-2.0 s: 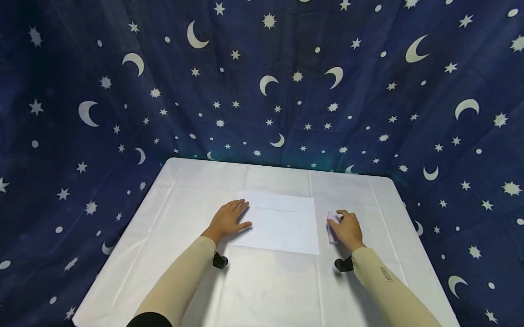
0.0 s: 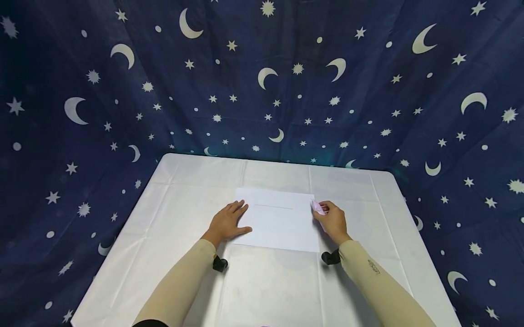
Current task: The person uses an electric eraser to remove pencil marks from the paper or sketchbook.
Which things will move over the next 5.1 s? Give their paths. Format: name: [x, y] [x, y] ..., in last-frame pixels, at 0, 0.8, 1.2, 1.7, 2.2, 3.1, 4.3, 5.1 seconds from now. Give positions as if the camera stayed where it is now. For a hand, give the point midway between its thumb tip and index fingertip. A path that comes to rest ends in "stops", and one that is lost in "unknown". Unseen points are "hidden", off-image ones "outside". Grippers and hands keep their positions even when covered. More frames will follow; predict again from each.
lavender electric eraser: [318, 209] [308, 205] [305, 204] [304, 208] [305, 212] stops
right hand: [319, 210] [307, 205] [304, 203] [303, 206] [305, 212] stops

